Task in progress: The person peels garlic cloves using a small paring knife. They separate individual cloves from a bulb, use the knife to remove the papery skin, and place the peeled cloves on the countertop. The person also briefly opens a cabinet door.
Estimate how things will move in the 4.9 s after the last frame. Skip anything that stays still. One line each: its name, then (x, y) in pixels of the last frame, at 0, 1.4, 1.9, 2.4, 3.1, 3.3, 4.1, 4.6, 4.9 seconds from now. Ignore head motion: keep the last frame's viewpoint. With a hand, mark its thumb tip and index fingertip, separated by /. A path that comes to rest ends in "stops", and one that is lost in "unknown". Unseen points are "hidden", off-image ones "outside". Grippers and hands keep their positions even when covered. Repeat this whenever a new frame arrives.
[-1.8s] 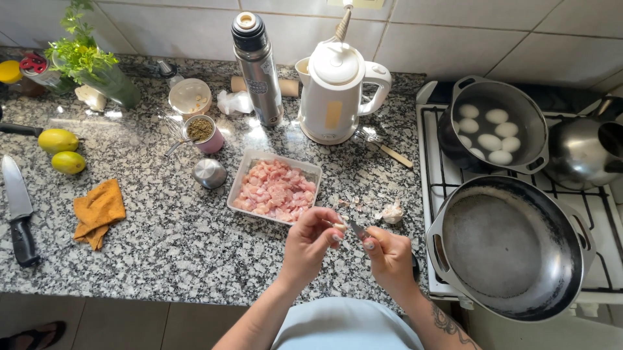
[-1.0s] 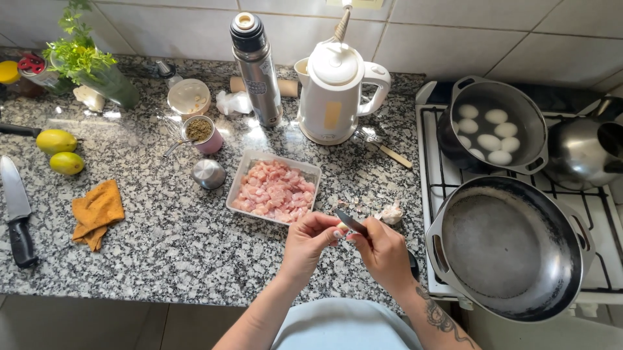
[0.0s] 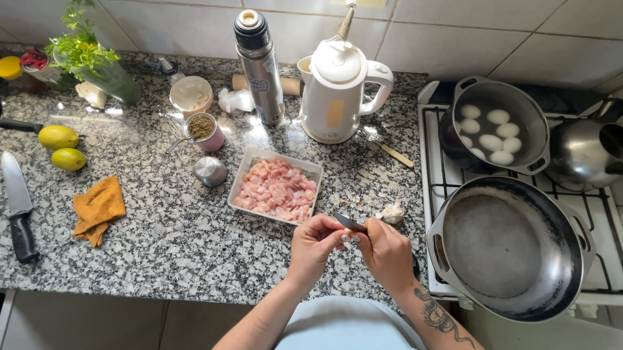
small paring knife: (352, 225) (355, 218) (356, 212) (388, 210) (404, 206) (412, 213) (391, 232) (385, 225) (382, 221)
garlic bulb: (392, 213) (392, 213) (392, 213) (392, 213) (398, 214) (400, 218) (375, 227) (372, 230) (369, 222)
garlic clove: (349, 233) (349, 233) (306, 240) hidden hidden hidden hidden hidden hidden
left hand: (349, 232)/(343, 231) (355, 238)/(350, 227) (311, 238)/(308, 232) (312, 242)/(307, 246) (371, 225)/(377, 213) (376, 216)/(379, 200) (359, 224)/(361, 216) (364, 235)/(367, 224) (360, 225)/(362, 215)
right hand: (356, 236)/(367, 237) (359, 229)/(349, 246) (355, 221)/(366, 237) (382, 223)/(384, 218) (388, 227)/(404, 210) (384, 231)/(399, 212) (369, 236)/(376, 212) (360, 240)/(369, 219) (361, 229)/(370, 215)

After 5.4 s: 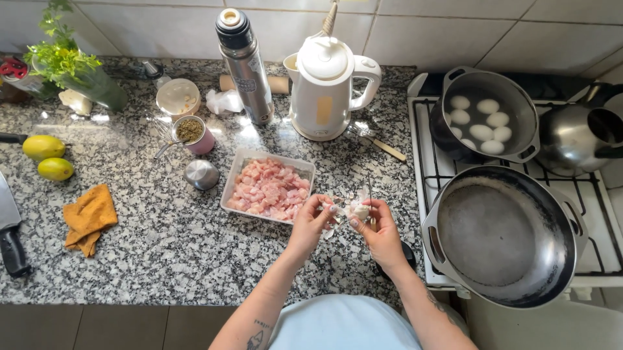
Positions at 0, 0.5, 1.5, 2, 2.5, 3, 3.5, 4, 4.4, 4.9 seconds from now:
small paring knife: (371, 209) (390, 193) (384, 204) (355, 216) (359, 221) (360, 219) (357, 216) (354, 201) (349, 213) (342, 217)
garlic bulb: (358, 211) (382, 202) stops
garlic clove: (332, 208) (326, 221) (365, 216) (352, 228) (352, 233) (356, 232) (354, 238) (324, 212) (336, 227) (341, 232)
left hand: (333, 209)/(330, 208) (331, 223)/(330, 212) (365, 216)/(368, 208) (350, 225)/(352, 218) (346, 229)/(352, 227) (346, 230)/(352, 227) (360, 244)/(354, 220) (331, 219)/(322, 192) (341, 234)/(327, 218) (333, 233)/(316, 227)
right hand: (349, 219)/(361, 204) (377, 213)/(393, 196) (362, 220)/(370, 212) (354, 232)/(362, 239) (360, 241)/(368, 239) (365, 236)/(366, 241) (361, 231)/(362, 238) (351, 218)/(358, 223) (346, 231)/(353, 229) (349, 229)/(353, 241)

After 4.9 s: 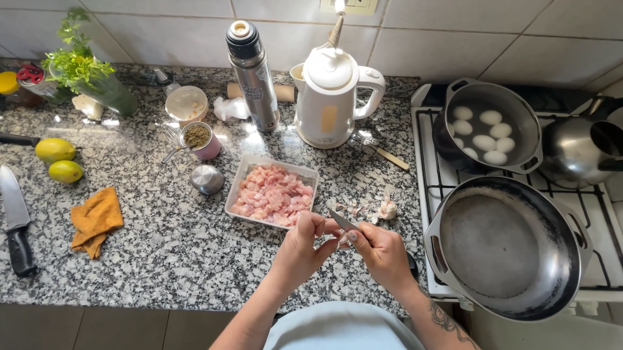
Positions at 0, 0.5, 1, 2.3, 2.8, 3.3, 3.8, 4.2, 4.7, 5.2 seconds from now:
small paring knife: (345, 224) (357, 228) (350, 225) (350, 228) (347, 232) (345, 232) (347, 233) (349, 231) (353, 222) (357, 206)
garlic clove: (344, 238) (330, 221) (343, 233) (351, 242) (349, 243) (347, 242) (348, 245) (346, 240) (352, 233) (332, 216)
left hand: (336, 240)/(319, 233) (329, 228)/(323, 210) (338, 237)/(326, 217) (346, 244)/(327, 226) (347, 241)/(325, 226) (347, 241)/(321, 225) (350, 242)/(325, 226) (351, 241)/(318, 228) (356, 237)/(354, 226) (329, 213)/(333, 207)
right hand: (351, 235)/(355, 248) (364, 243)/(370, 259) (343, 256)/(358, 247) (354, 253)/(358, 245) (354, 249)/(351, 237) (353, 248)/(354, 245) (355, 249)/(351, 242) (355, 248)/(359, 248) (360, 237)/(363, 242) (363, 220)/(364, 230)

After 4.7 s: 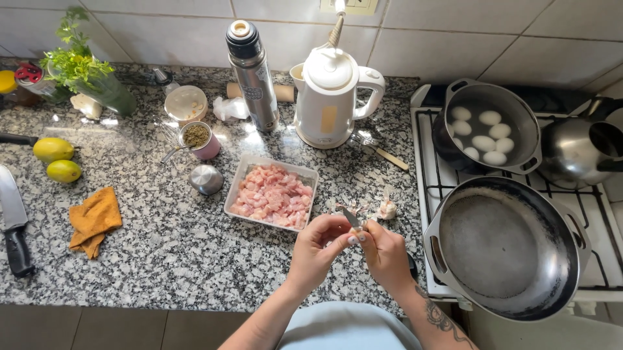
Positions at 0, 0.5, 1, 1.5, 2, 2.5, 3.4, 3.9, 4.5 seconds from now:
small paring knife: (353, 221) (357, 206) (355, 220) (352, 225) (352, 223) (354, 214) (344, 223) (343, 226) (362, 212)
garlic clove: (352, 232) (332, 215) (344, 227) (349, 234) (347, 231) (320, 225) (341, 232) (339, 233) (294, 257)
left hand: (356, 236)/(354, 225) (329, 212)/(333, 206) (337, 219)/(344, 218) (347, 236)/(350, 228) (344, 231)/(348, 226) (319, 224)/(321, 216) (343, 233)/(340, 221) (345, 230)/(342, 216) (292, 260)/(301, 249)
right hand: (360, 236)/(363, 241) (363, 219)/(363, 229) (352, 230)/(358, 234) (358, 241)/(360, 243) (358, 235)/(363, 247) (351, 228)/(359, 242) (345, 234)/(355, 243) (345, 233)/(357, 251) (363, 225)/(369, 222)

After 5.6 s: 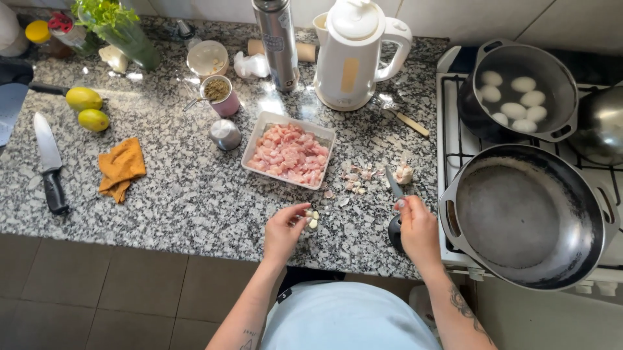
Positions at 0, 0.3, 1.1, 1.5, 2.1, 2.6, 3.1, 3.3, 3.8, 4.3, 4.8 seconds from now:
small paring knife: (395, 188) (359, 210) (359, 215) (351, 221) (362, 212) (419, 186) (417, 155) (419, 154) (427, 181) (415, 195) (398, 207)
garlic bulb: (403, 174) (403, 174) (403, 174) (403, 174) (403, 174) (403, 174) (404, 176) (404, 172) (396, 172) (393, 170) (393, 166)
garlic clove: (308, 214) (350, 221) (360, 226) (355, 232) hidden hidden hidden hidden hidden hidden hidden
left hand: (308, 220)/(309, 206) (352, 222)/(351, 210) (353, 224)/(357, 219) (358, 230)/(353, 229) (301, 214)/(304, 211) (313, 241)/(317, 215) (327, 225)/(330, 217) (353, 207)/(355, 203) (384, 172)/(393, 160) (378, 179)/(383, 170) (379, 172)/(379, 168)
right hand: (401, 202)/(397, 210) (354, 226)/(366, 231) (356, 229)/(368, 237) (351, 235)/(368, 238) (374, 231)/(369, 218) (394, 203)/(410, 208) (395, 191)/(414, 175) (401, 183)/(416, 176) (397, 189)/(421, 185) (396, 186)/(423, 183) (378, 184)/(406, 190)

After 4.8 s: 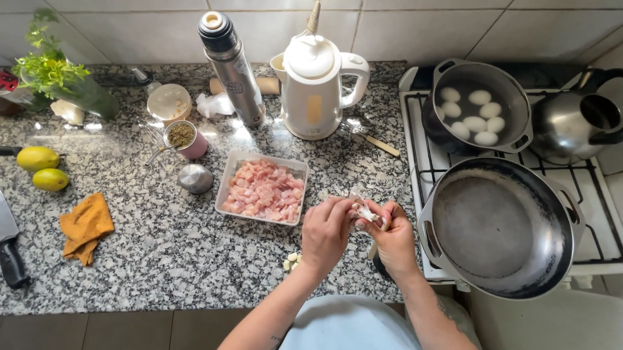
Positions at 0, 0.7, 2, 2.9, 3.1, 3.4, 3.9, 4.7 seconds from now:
small paring knife: (377, 241) (364, 192) (353, 204) (348, 223) (348, 221) stops
garlic clove: hidden (339, 212) (322, 210) (344, 232) (344, 231) (345, 228) (342, 227) (334, 225)
left hand: (353, 210)/(353, 204) (339, 211)/(342, 202) (319, 209)/(323, 197) (351, 228)/(350, 220) (344, 233)/(344, 224) (348, 237)/(342, 226) (348, 234)/(343, 221) (335, 229)/(332, 220)
right hand: (355, 220)/(383, 223) (365, 206)/(367, 214) (347, 220)/(356, 223) (348, 237)/(356, 240) (354, 233)/(360, 236) (356, 231)/(363, 235) (352, 229)/(357, 239) (352, 234)/(356, 238)

